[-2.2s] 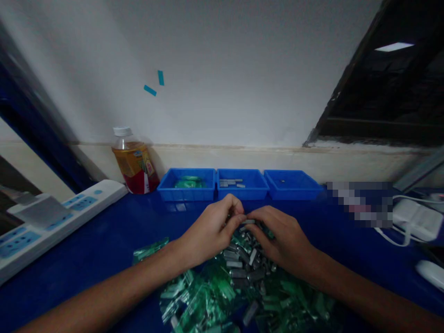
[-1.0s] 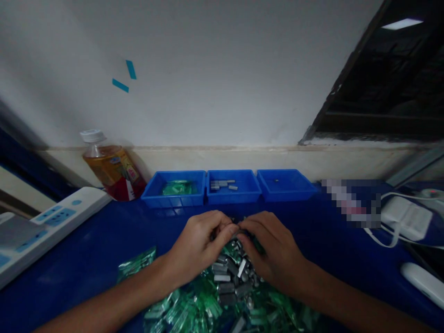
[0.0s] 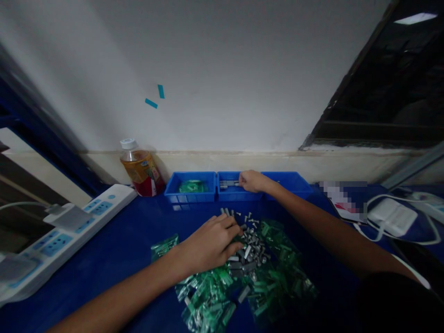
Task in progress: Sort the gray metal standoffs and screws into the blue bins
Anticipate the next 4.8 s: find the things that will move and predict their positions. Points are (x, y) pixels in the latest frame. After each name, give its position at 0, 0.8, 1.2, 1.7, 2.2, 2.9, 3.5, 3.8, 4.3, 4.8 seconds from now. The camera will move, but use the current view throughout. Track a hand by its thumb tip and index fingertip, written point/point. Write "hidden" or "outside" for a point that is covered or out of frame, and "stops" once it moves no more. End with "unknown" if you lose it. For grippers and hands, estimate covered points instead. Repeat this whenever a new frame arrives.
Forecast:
gray metal standoff: hidden hidden hidden (256, 245) (245, 180) (239, 182) hidden hidden hidden hidden
gray metal standoff: hidden hidden hidden hidden hidden (219, 231) (250, 217) (255, 208) stops
left hand: (243, 246)/(243, 238) (209, 237)/(215, 235) (214, 235)/(217, 231) (252, 243)/(247, 243) (214, 237)/(220, 231) (213, 234)/(214, 233) (247, 210)/(245, 218) (258, 215)/(259, 203) (254, 204)/(249, 211) (252, 205)/(251, 210)
right hand: (243, 186)/(241, 187) (232, 185)/(233, 184) (268, 261)/(271, 268) (264, 257)/(257, 253) (247, 180)/(250, 179) (244, 179)/(244, 181) (255, 226)/(249, 220) (262, 212)/(258, 214) (259, 212)/(257, 210) (257, 216)/(256, 208)

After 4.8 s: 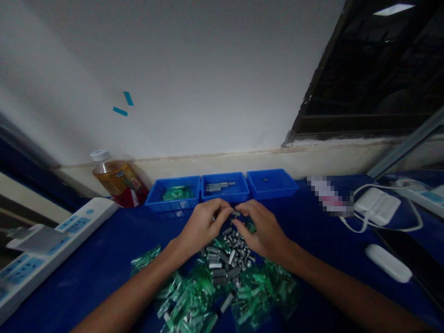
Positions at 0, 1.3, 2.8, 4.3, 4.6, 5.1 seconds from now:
gray metal standoff: (234, 213) (226, 185) hidden hidden hidden hidden
gray metal standoff: hidden hidden (227, 217) (221, 210) (226, 204) (229, 184)
left hand: (231, 209)/(232, 215) (212, 220)/(215, 217) (218, 219)/(220, 214) (220, 213)/(223, 209) (223, 210)/(225, 210) (212, 222)/(218, 221)
right hand: (237, 221)/(235, 212) (227, 189)/(227, 183) (231, 220)/(227, 218) (226, 213)/(224, 212) (230, 204)/(228, 202) (233, 182)/(233, 182)

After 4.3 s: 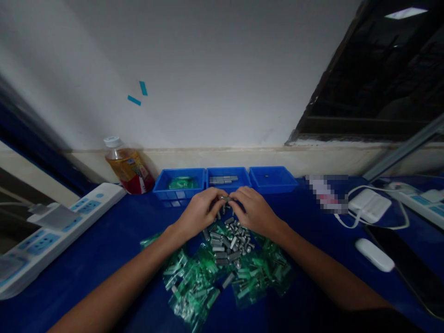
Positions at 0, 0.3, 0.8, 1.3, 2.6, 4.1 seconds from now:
gray metal standoff: (225, 199) (230, 194) (232, 177) hidden hidden hidden
gray metal standoff: hidden hidden hidden hidden (235, 241) (213, 181)
left hand: (225, 201)/(228, 198) (227, 199)/(228, 200) (216, 210)/(221, 210) (219, 208)/(222, 210) (232, 247)/(236, 240) (211, 217)/(212, 218)
right hand: (230, 201)/(228, 201) (234, 194)/(232, 192) (235, 175)/(235, 176) (236, 200)/(237, 200) (244, 244)/(240, 243) (216, 183)/(216, 180)

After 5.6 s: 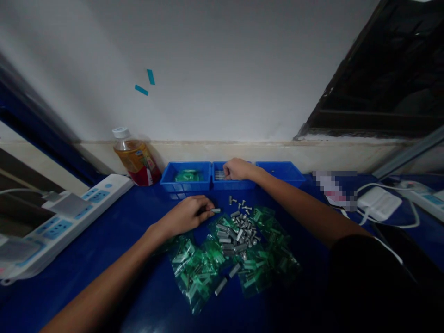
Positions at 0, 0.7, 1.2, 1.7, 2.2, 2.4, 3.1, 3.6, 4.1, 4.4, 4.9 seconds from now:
gray metal standoff: (215, 211) (237, 204) (238, 211) (234, 208) (235, 211) (236, 211) (245, 173) (233, 175) hidden hidden hidden
gray metal standoff: hidden hidden hidden hidden hidden hidden hidden (230, 202) (227, 194) (237, 202) (239, 195)
left hand: (213, 213)/(213, 214) (237, 207)/(237, 209) (234, 206)/(231, 216) (232, 211)/(234, 211) (233, 215)/(232, 211) (231, 213)/(232, 209) (234, 199)/(238, 194) (229, 210)/(235, 200) (232, 196)/(225, 196) (238, 201)/(231, 206) (241, 191)/(238, 204)
right hand: (227, 180)/(227, 177) (242, 207)/(238, 206) (238, 214)/(235, 211) (240, 212)/(236, 209) (238, 215)/(232, 213) (240, 213)/(235, 212) (246, 173)/(246, 174) (240, 177)/(238, 179) (235, 175)/(233, 176) (241, 205)/(238, 205) (242, 199)/(241, 198)

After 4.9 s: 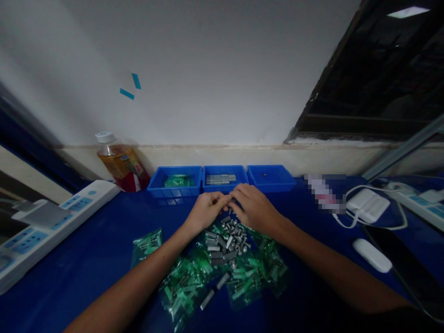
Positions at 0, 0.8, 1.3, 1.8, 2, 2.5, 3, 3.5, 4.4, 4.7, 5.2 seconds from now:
gray metal standoff: (229, 199) (228, 177) hidden hidden hidden hidden hidden hidden hidden hidden hidden
small metal screw: hidden hidden hidden (235, 240) (235, 245) (267, 174) stops
gray metal standoff: hidden hidden hidden hidden hidden hidden (203, 236) (221, 242) (224, 176) hidden hidden
left hand: (230, 195)/(228, 209) (221, 210)/(228, 209) (217, 214)/(227, 208) (240, 244)/(230, 242) (244, 252)/(229, 256) (213, 243)/(216, 236) (204, 238)/(206, 236) (215, 249)/(218, 242) (214, 246)/(215, 249) (213, 244)/(215, 246) (213, 239)/(216, 241)
right hand: (232, 203)/(230, 202) (235, 180)/(234, 181) (243, 200)/(242, 204) (240, 252)/(236, 244) (241, 256)/(233, 253) (267, 176)/(269, 177) (230, 229)/(227, 227) (224, 245)/(220, 245) (228, 179)/(225, 177) (235, 171)/(231, 169) (221, 242)/(219, 238)

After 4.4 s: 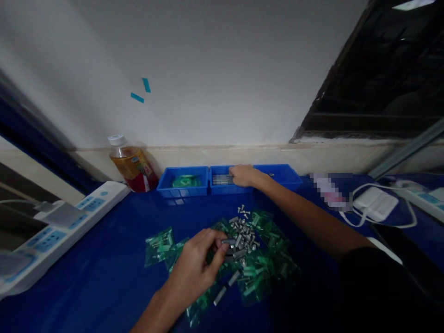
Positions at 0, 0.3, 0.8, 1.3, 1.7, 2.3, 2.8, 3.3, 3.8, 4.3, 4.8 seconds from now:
gray metal standoff: (228, 241) (225, 239) (227, 235) (229, 239) (247, 174) (232, 176) (232, 176) (232, 176) (232, 176) hidden hidden
gray metal standoff: hidden hidden hidden hidden hidden hidden (236, 255) (237, 251) (244, 191) (233, 179) (226, 179)
left hand: (225, 245)/(226, 248) (224, 243)/(226, 245) (225, 238)/(226, 240) (224, 242)/(227, 243) (226, 252)/(227, 247) (200, 240)/(209, 237) (236, 249)/(233, 247) (232, 255)/(237, 254) (224, 247)/(230, 238) (215, 246)/(226, 245) (213, 248)/(217, 247)
right hand: (235, 179)/(232, 178) (242, 171)/(237, 169) (233, 241)/(230, 237) (232, 247)/(229, 243) (248, 175)/(249, 175) (228, 201)/(225, 203) (239, 266)/(239, 255) (243, 256)/(237, 249) (248, 196)/(247, 197) (235, 181)/(234, 183) (233, 183)/(229, 183)

